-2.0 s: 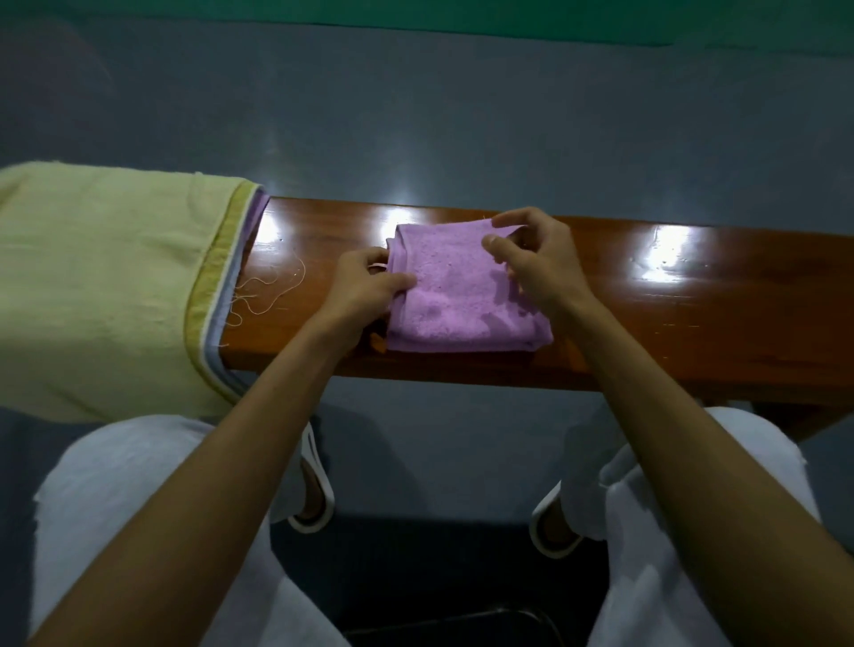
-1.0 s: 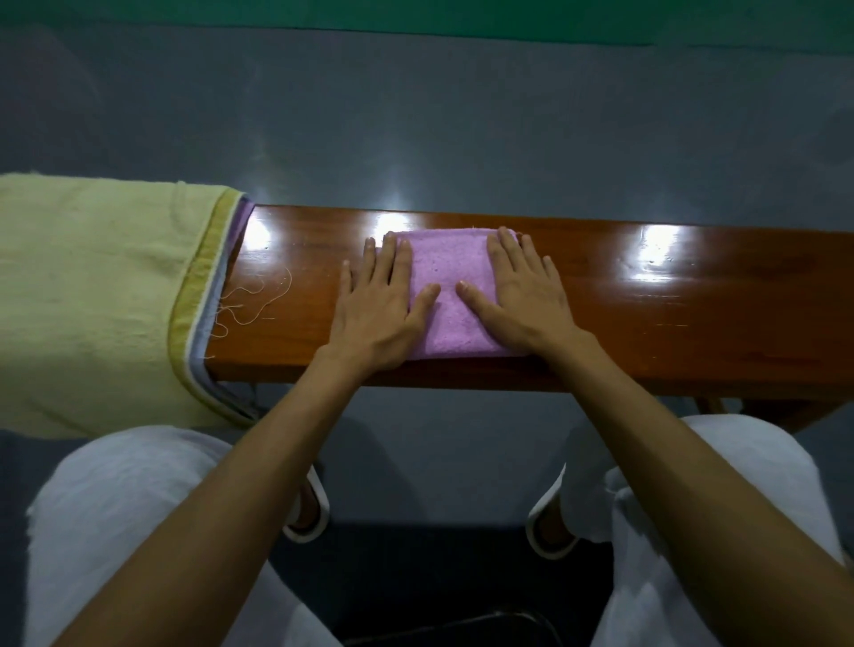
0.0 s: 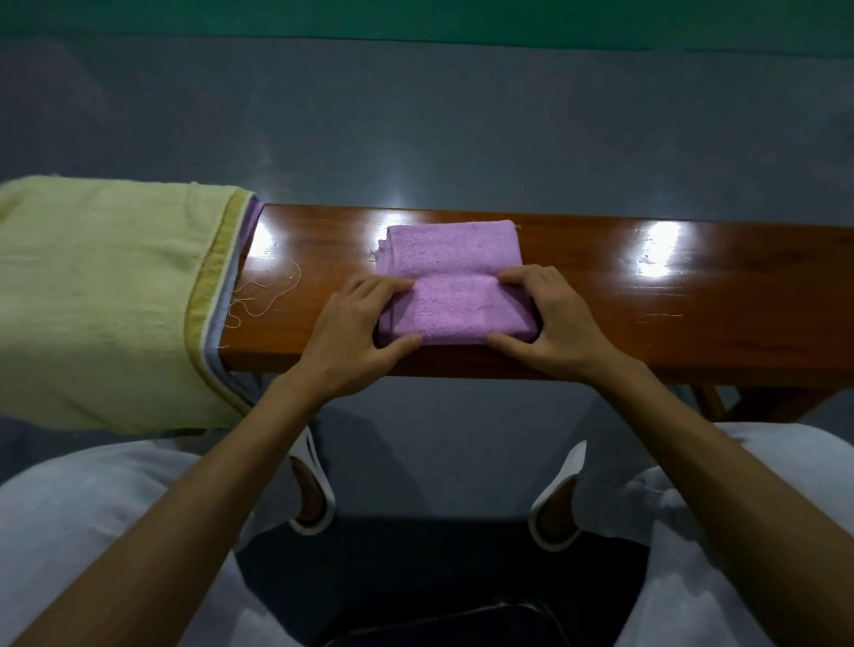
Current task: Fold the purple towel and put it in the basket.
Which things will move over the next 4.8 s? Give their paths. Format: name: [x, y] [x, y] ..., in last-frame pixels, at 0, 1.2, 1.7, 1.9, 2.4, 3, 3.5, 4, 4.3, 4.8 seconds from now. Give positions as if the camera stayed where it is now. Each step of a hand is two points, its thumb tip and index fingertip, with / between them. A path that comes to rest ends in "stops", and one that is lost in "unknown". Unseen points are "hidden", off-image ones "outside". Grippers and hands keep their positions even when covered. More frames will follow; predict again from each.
purple towel: [455, 283] [451, 290] [453, 285] [449, 290] [452, 288] [442, 282] [438, 284] [440, 284] stops
left hand: [420, 336]/[410, 285] [396, 302]/[399, 283] [386, 254]/[392, 268] [383, 256]/[386, 270] [425, 272]/[408, 249] [429, 292]/[422, 253] [401, 296]/[389, 258] [377, 288]/[368, 255] [388, 293]/[377, 268] [405, 288]/[397, 262]
right hand: [487, 337]/[500, 283] [511, 308]/[519, 289] [503, 245]/[511, 247] [498, 245]/[512, 247] [499, 236]/[520, 253] [461, 300]/[458, 255] [481, 294]/[482, 256] [477, 298]/[485, 245] [489, 280]/[484, 254] [479, 280]/[479, 255]

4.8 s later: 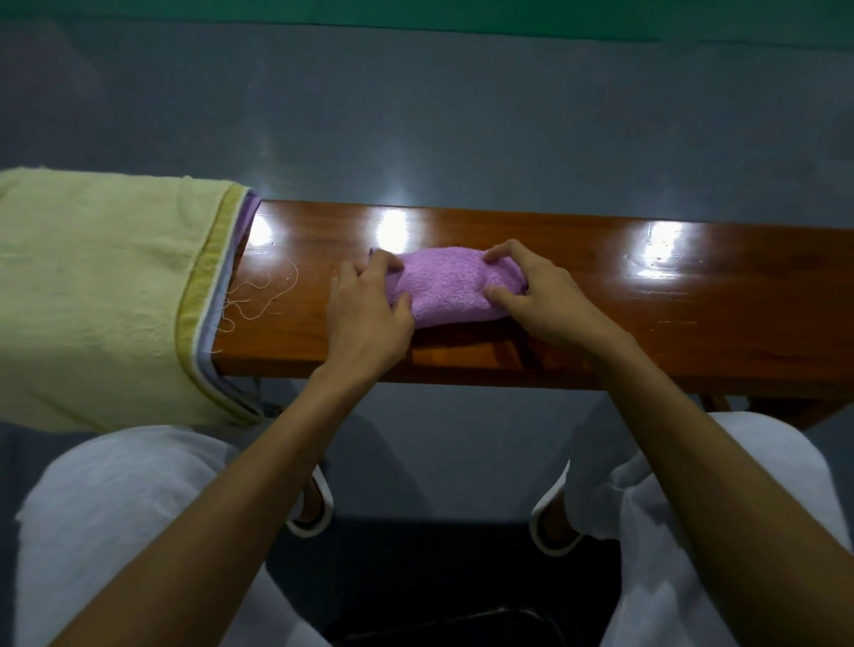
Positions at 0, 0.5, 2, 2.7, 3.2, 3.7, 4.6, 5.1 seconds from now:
purple towel: [450, 285] [465, 285] [811, 323] outside outside outside outside outside
left hand: [408, 292]/[399, 265] [418, 277]/[417, 249] [732, 310]/[758, 275] outside [831, 617]/[836, 584] outside/[747, 639] outside outside
right hand: [485, 285]/[486, 258] [508, 286]/[512, 255] outside outside outside outside outside outside

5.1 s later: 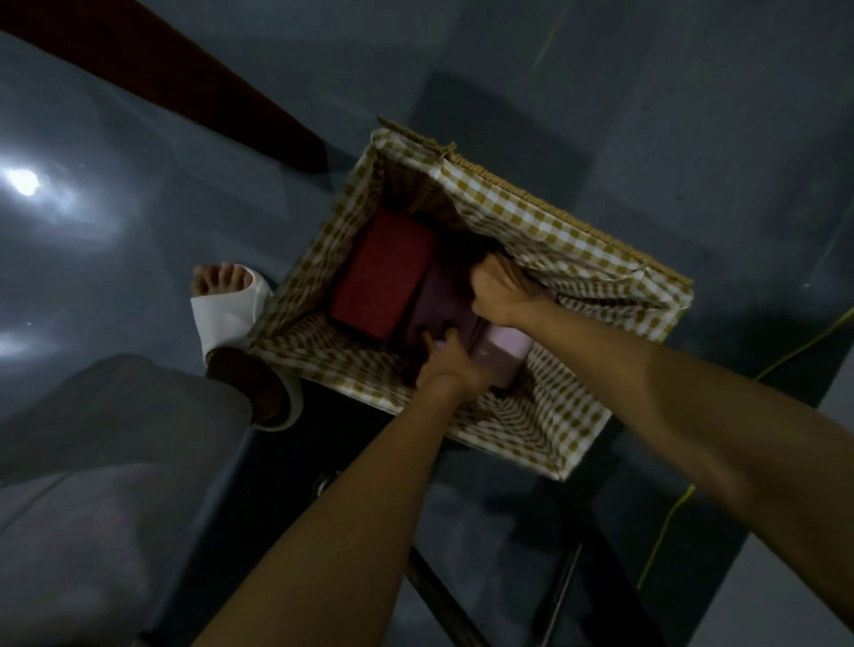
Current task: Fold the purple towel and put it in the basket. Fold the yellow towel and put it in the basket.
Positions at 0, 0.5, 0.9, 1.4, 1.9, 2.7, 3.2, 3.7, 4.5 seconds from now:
left hand: [489, 368]/[448, 325] [407, 325]/[378, 294] [122, 286]/[55, 184] unknown
right hand: [486, 296]/[486, 288] [446, 284]/[450, 242] [300, 255]/[293, 169] unknown

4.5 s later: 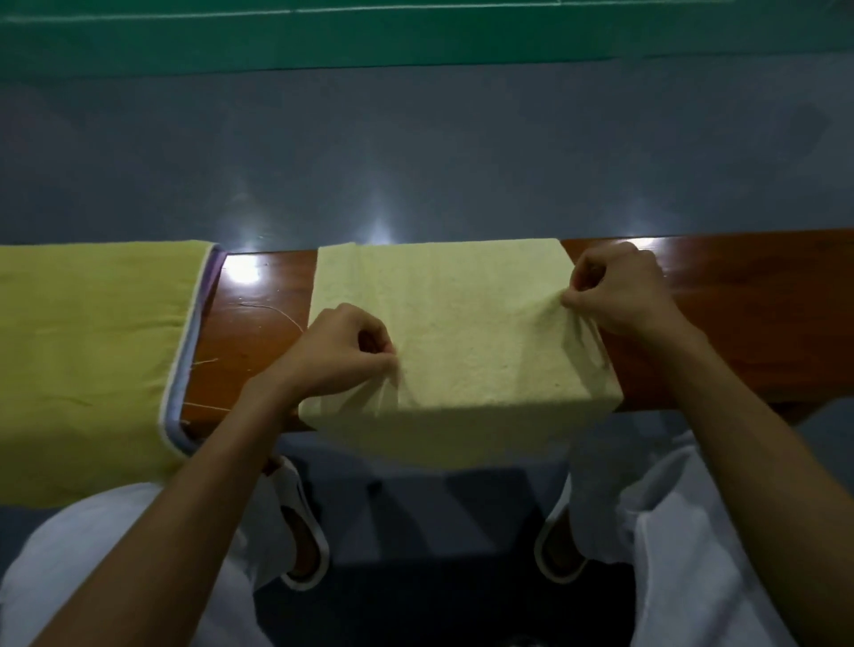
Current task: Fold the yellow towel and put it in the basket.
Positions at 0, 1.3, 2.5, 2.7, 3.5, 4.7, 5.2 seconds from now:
pale yellow towel: [460, 340] [455, 342] [455, 343] [465, 337] [442, 278] [445, 331] [441, 334]
left hand: [393, 355]/[394, 359] [328, 330]/[326, 287] [303, 305]/[310, 311] [316, 286]/[324, 287] [289, 314]/[296, 312] [435, 315]/[428, 274] [369, 316]/[341, 272]
right hand: [560, 294]/[570, 288] [568, 323]/[558, 279] [599, 278]/[600, 279] [597, 256]/[593, 254] [598, 293]/[596, 289] [441, 321]/[438, 285] [509, 304]/[531, 262]

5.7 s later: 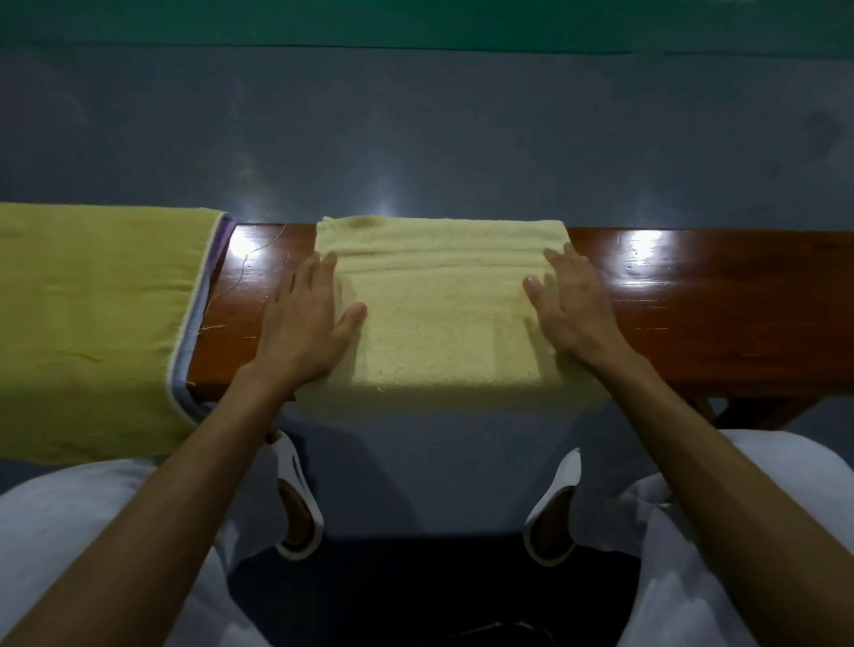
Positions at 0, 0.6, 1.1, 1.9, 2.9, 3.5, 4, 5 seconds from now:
pale yellow towel: [447, 312] [450, 312] [448, 314] [452, 314] [457, 305] [452, 265] [448, 294] [458, 314]
left hand: [362, 301]/[332, 252] [329, 296]/[310, 295] [323, 290]/[305, 282] [324, 294]/[315, 268] [299, 239]/[300, 239] [315, 288]/[306, 288] [325, 295]/[298, 298] [347, 296]/[339, 283]
right hand: [528, 279]/[546, 252] [566, 291]/[580, 299] [571, 287]/[583, 277] [582, 298]/[579, 269] [610, 235]/[618, 229] [589, 260]/[616, 270] [566, 303]/[592, 281] [567, 288]/[571, 278]

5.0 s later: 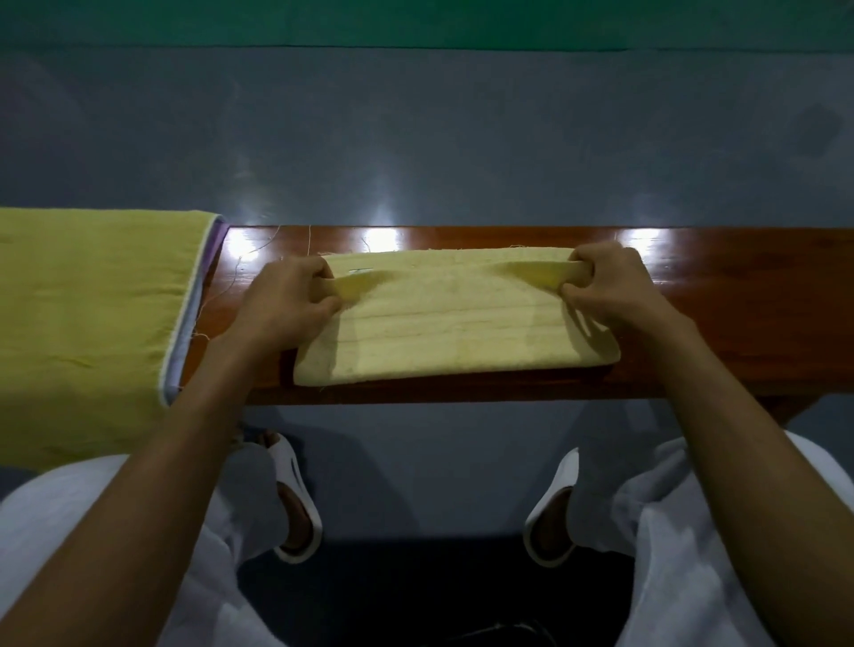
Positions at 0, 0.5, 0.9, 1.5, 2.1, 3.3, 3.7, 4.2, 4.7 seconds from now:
pale yellow towel: [454, 315] [454, 311] [450, 305] [445, 306] [452, 317] [487, 303] [485, 303] [431, 306] [437, 303]
left hand: [342, 297]/[333, 284] [327, 267]/[326, 268] [317, 258]/[316, 264] [430, 309]/[411, 262] [386, 320]/[360, 270] [452, 316]/[436, 281] [367, 278]/[390, 287] [381, 297]/[379, 274] [431, 287]/[418, 248]
right hand: [564, 287]/[567, 277] [579, 264]/[575, 259] [573, 246]/[571, 249] [441, 321]/[456, 264] [520, 308]/[541, 262] [603, 275]/[613, 274] [551, 230]/[546, 224] [484, 256]/[485, 239] [451, 291]/[451, 251]

